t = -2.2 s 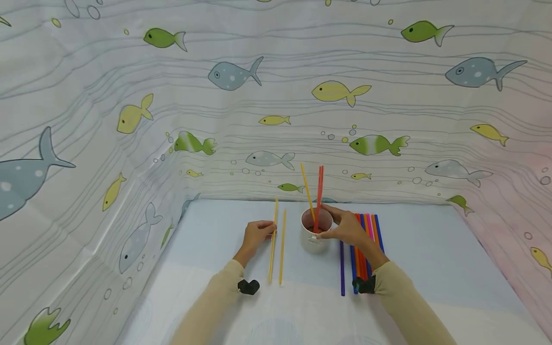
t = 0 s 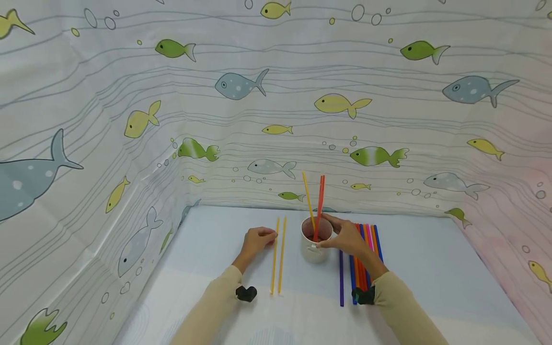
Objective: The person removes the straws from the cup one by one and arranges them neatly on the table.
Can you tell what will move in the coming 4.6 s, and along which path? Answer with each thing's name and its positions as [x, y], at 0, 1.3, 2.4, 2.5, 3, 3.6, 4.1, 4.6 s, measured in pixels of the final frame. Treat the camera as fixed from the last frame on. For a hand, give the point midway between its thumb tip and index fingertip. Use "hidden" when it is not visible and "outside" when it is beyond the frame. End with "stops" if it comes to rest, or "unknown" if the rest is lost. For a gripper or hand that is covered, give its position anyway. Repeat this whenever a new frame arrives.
left hand: [271, 235] [294, 211] [302, 209] [302, 209] [306, 208] [306, 208] [306, 202] [302, 190]

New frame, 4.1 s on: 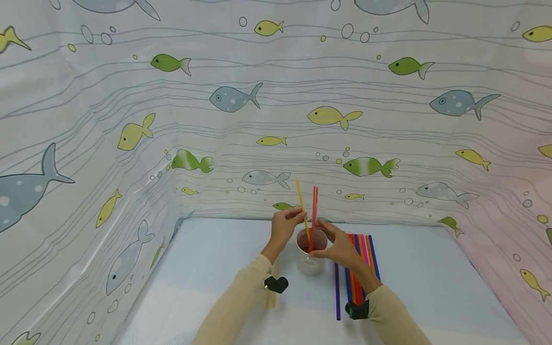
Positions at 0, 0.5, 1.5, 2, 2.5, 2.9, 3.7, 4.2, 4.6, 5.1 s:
yellow straw: [304, 213] [302, 206] [280, 198] [268, 227] [263, 245] [263, 256] [264, 263] [266, 266] stops
left hand: [300, 212] [297, 200] [276, 194] [263, 220] [259, 236] [259, 245] [260, 252] [261, 254] [260, 252] [264, 243]

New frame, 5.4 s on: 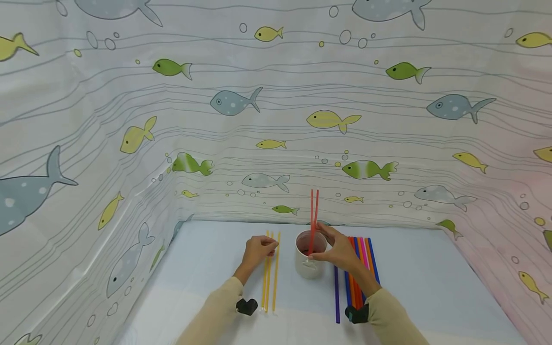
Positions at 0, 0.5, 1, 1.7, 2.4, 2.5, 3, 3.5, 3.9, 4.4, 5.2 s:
red straw: [311, 222] [311, 222] [311, 222] [311, 222] [311, 222] [311, 222] [311, 222] [310, 222] [307, 215] [302, 204] [283, 211]
left hand: [271, 245] [272, 246] [276, 242] [292, 222] [304, 217] [304, 217] [306, 219] [305, 216] [302, 206] [298, 192] [278, 197]

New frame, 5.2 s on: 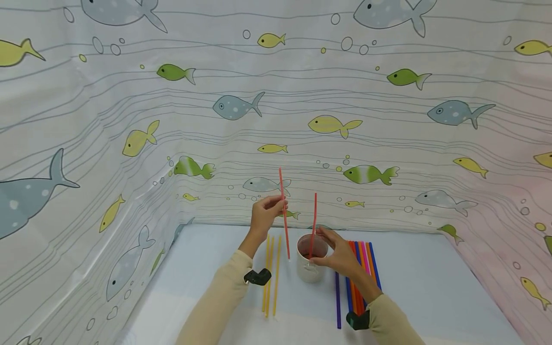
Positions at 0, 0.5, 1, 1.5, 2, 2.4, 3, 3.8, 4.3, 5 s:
red straw: [285, 214] [272, 233] [262, 251] [258, 264] [258, 270] [260, 272] [260, 272] stops
left hand: [280, 200] [268, 217] [258, 236] [254, 248] [256, 254] [256, 256] [256, 257] [257, 252] [277, 234] [300, 223]

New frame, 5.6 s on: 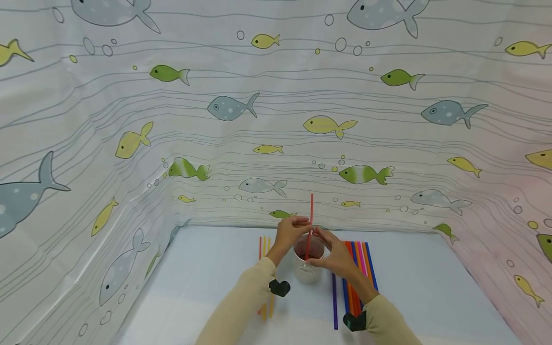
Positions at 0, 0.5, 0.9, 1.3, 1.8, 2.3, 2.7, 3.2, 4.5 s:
red straw: [310, 226] [310, 226] [310, 225] [308, 223] [305, 215] [293, 208] [278, 227] [263, 247] [251, 271]
left hand: [306, 224] [307, 225] [307, 224] [305, 219] [301, 204] [289, 197] [274, 212] [259, 232] [249, 256]

